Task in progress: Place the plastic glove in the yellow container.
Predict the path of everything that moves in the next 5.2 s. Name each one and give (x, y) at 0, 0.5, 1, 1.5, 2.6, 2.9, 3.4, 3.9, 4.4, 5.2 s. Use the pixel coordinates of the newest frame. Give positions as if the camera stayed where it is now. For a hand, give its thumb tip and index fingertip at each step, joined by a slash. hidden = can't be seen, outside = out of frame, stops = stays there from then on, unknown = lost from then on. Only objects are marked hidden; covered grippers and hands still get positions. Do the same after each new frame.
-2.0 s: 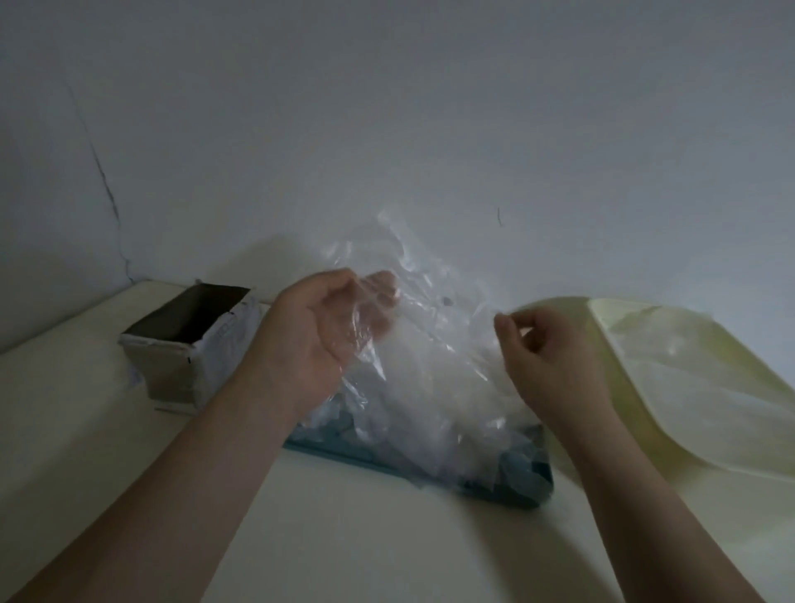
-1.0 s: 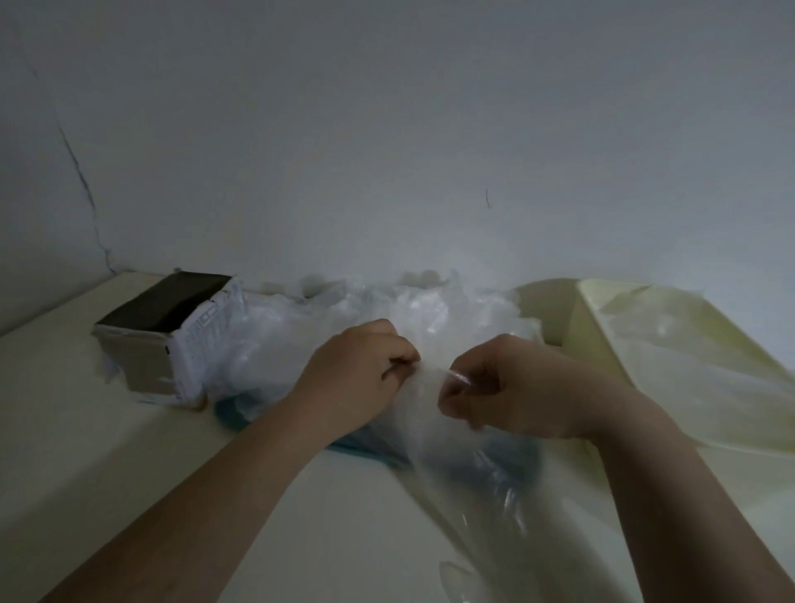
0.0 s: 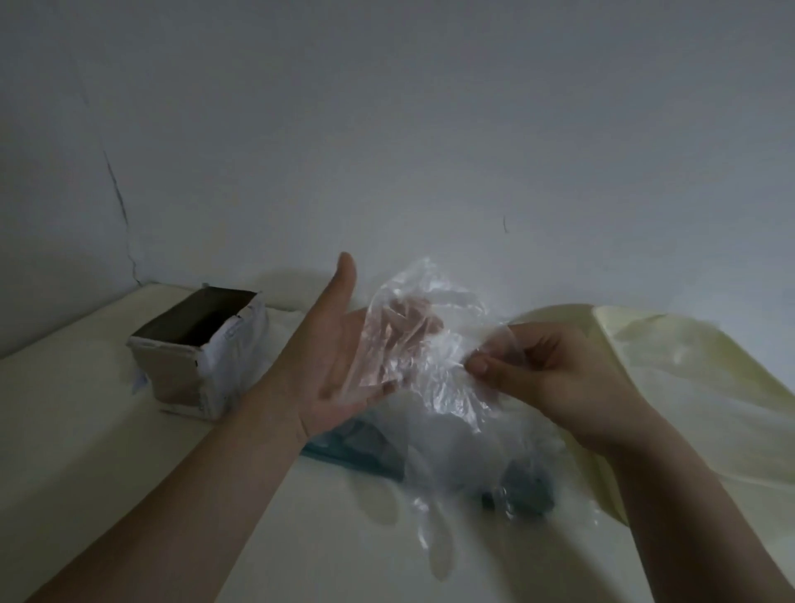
clear plastic glove: (416, 361) (398, 353) (568, 339) (719, 374) hidden hidden hidden hidden hidden hidden
clear plastic glove: (472, 416) (558, 357) (781, 414) hidden hidden hidden hidden hidden hidden hidden
clear plastic glove: hidden hidden hidden hidden (472, 394) (456, 375) (466, 379) (446, 386) (456, 398) (452, 424)
clear plastic glove: hidden hidden hidden hidden hidden (463, 382) (473, 386) (459, 393) (468, 405) (464, 437)
left hand: (362, 266)/(428, 313) (389, 302)/(411, 299) (556, 268)/(593, 276) (677, 323)/(690, 320) (442, 388)/(430, 400) (449, 338)/(456, 344) (458, 320)/(451, 358) (429, 332)/(440, 336) (461, 325)/(463, 357) (398, 330)/(401, 341)
right hand: (471, 361)/(484, 384) (570, 283)/(563, 300) (769, 302)/(769, 320) (735, 324)/(742, 292) (674, 384)/(635, 361) (487, 388)/(495, 296) (488, 344)/(519, 359) (496, 341)/(521, 372) (489, 350)/(462, 362) (468, 383)/(467, 386)

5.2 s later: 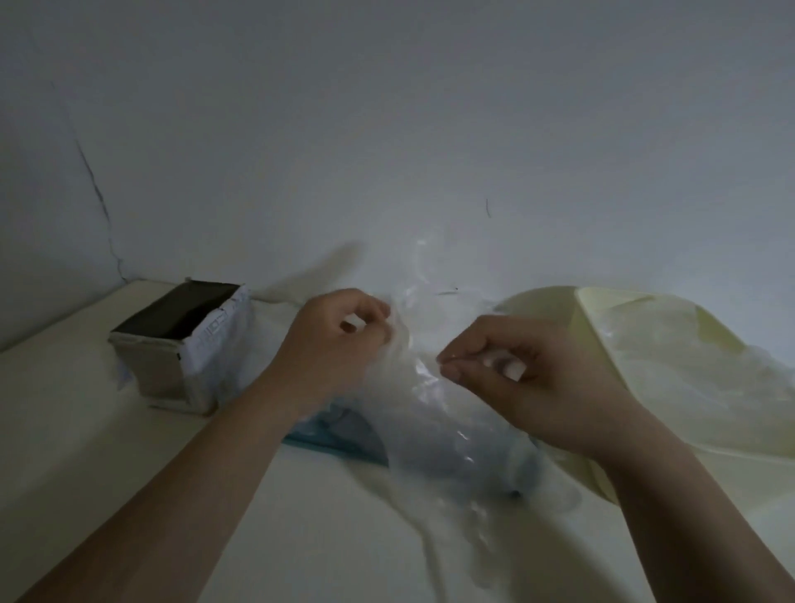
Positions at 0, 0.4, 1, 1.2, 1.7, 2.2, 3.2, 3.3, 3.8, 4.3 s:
clear plastic glove: (435, 410) (414, 412) (430, 384) (418, 369) (576, 352) (721, 344) (704, 409) hidden hidden hidden
clear plastic glove: (447, 423) (433, 418) (490, 399) (565, 378) (667, 378) hidden hidden hidden hidden hidden
clear plastic glove: hidden hidden hidden hidden hidden hidden (465, 375) (465, 375) (429, 380) (430, 365)
left hand: (382, 320)/(385, 330) (413, 352)/(423, 364) (402, 311)/(421, 320) (385, 298)/(405, 306) (569, 275)/(567, 280) (671, 282)/(657, 289) (440, 385)/(441, 355) (436, 390)/(432, 373) (422, 325)/(422, 327) (400, 301)/(395, 323)
right hand: (450, 369)/(448, 372) (441, 401)/(440, 400) (493, 325)/(498, 337) (587, 289)/(589, 306) (677, 307)/(676, 313) (733, 272)/(730, 245) (639, 382)/(615, 333) (621, 351)/(592, 307) (444, 339)/(450, 326) (489, 301)/(469, 357)

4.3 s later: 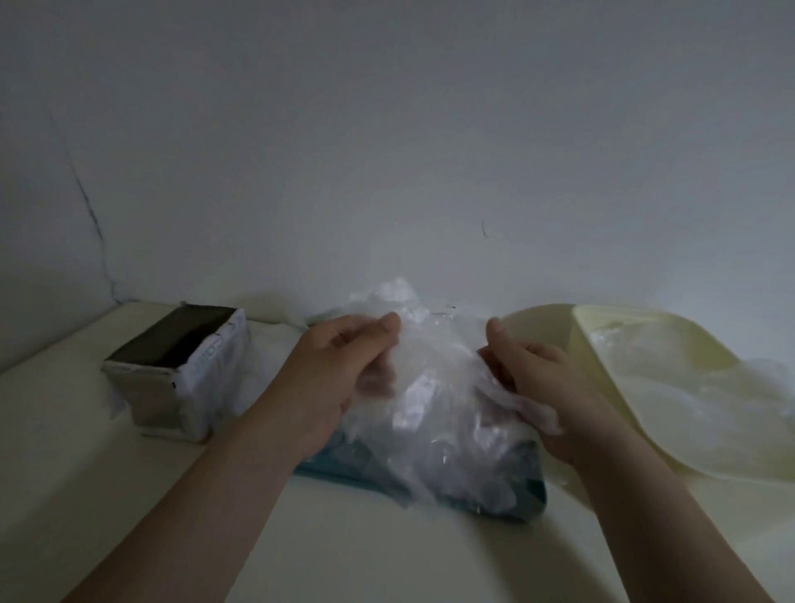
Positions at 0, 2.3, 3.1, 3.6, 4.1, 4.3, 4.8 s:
clear plastic glove: (429, 385) (420, 342) (484, 322) (692, 361) (632, 392) (638, 396) hidden
clear plastic glove: (441, 398) (463, 423) (693, 399) hidden hidden hidden hidden
left hand: (398, 324)/(393, 345) (337, 262)/(404, 298) (501, 274)/(520, 290) (644, 336)/(658, 319) (596, 303)/(591, 271) (492, 363)/(494, 343) (430, 383)/(436, 385)
right hand: (487, 321)/(468, 377) (473, 335)/(473, 371) (671, 310)/(675, 332) (748, 279)/(742, 258) (602, 388)/(588, 355) (605, 427)/(590, 407) (534, 349)/(497, 318)

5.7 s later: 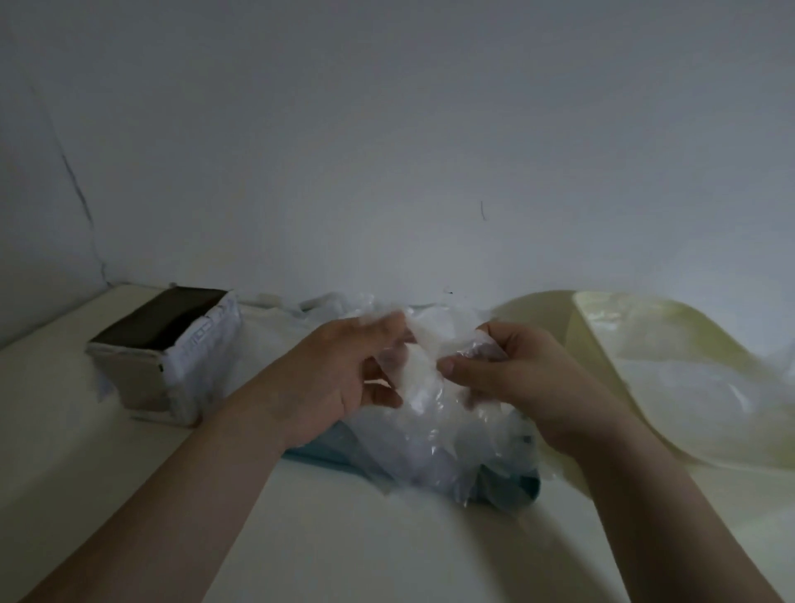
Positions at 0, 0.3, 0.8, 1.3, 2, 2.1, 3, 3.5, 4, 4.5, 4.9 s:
clear plastic glove: (429, 385) (405, 366) (449, 389) (463, 464) (425, 410) (424, 419) (429, 357) (626, 307) (687, 375) (655, 373) hidden
clear plastic glove: (441, 392) (418, 378) (461, 402) (482, 477) (450, 416) (449, 425) (580, 339) (680, 384) hidden hidden hidden
left hand: (412, 315)/(426, 338) (373, 300)/(379, 306) (415, 303)/(433, 342) (418, 386)/(435, 367) (412, 336)/(426, 341) (426, 334)/(439, 337) (423, 295)/(436, 306) (643, 235)/(647, 244) (657, 333)/(646, 314) (562, 314)/(566, 298) (425, 388)/(417, 382)
right hand: (444, 366)/(456, 369) (456, 354)/(481, 378) (452, 356)/(436, 360) (463, 420)/(466, 426) (448, 391)/(441, 378) (445, 393)/(439, 385) (602, 283)/(595, 295) (645, 332)/(662, 340) (768, 291)/(751, 268) (615, 418)/(583, 388) (644, 348)/(620, 328)

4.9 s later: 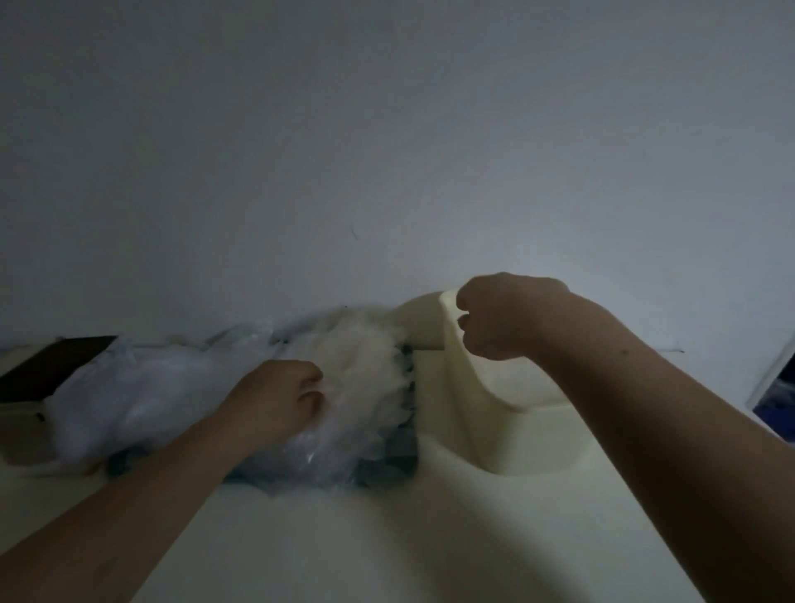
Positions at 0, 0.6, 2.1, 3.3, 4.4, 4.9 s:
clear plastic glove: (348, 385) (295, 396) (296, 383) (263, 390) (369, 315) (525, 327)
clear plastic glove: hidden (296, 399) (304, 386) (283, 415) (520, 348) hidden
left hand: (317, 393)/(314, 389) (286, 362)/(293, 368) (233, 313)/(267, 331) (212, 290)/(262, 320) (343, 268)/(373, 269) (483, 291)/(495, 279)
right hand: (468, 326)/(459, 312) (280, 405)/(289, 304) (330, 350)/(321, 351) (292, 367)/(294, 376) (506, 277)/(509, 286) (578, 242)/(562, 221)

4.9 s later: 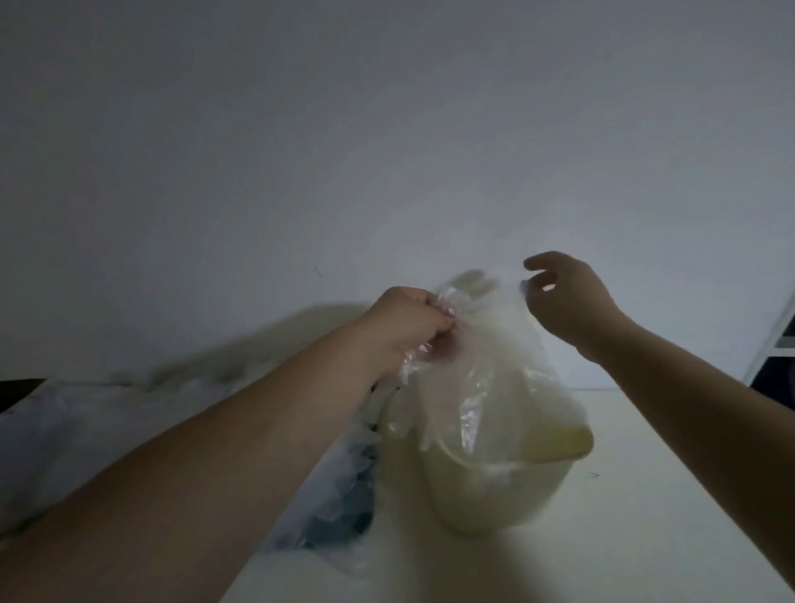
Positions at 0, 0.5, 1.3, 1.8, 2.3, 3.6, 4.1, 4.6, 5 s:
clear plastic glove: (484, 373) (451, 375) (461, 385) hidden hidden hidden hidden hidden hidden
clear plastic glove: hidden hidden hidden (292, 438) (223, 436) (286, 508) (194, 478) (222, 481) (208, 467)
clear plastic glove: hidden hidden hidden (299, 445) (236, 440) (297, 512) (212, 480) (247, 469) (305, 442)
left hand: (442, 336)/(453, 324) (409, 352)/(407, 338) (370, 364)/(382, 369) (254, 456)/(259, 468) (223, 437)/(212, 446) (238, 448)/(254, 435) (182, 435)/(183, 440) (188, 393)/(226, 407) (201, 399)/(219, 400)
right hand: (535, 288)/(521, 266) (435, 395)/(434, 362) (436, 428)/(426, 411) (394, 364)/(399, 361) (208, 452)/(229, 324) (254, 456)/(256, 471) (218, 430)/(216, 432) (225, 413)/(237, 419) (305, 344)/(307, 364)

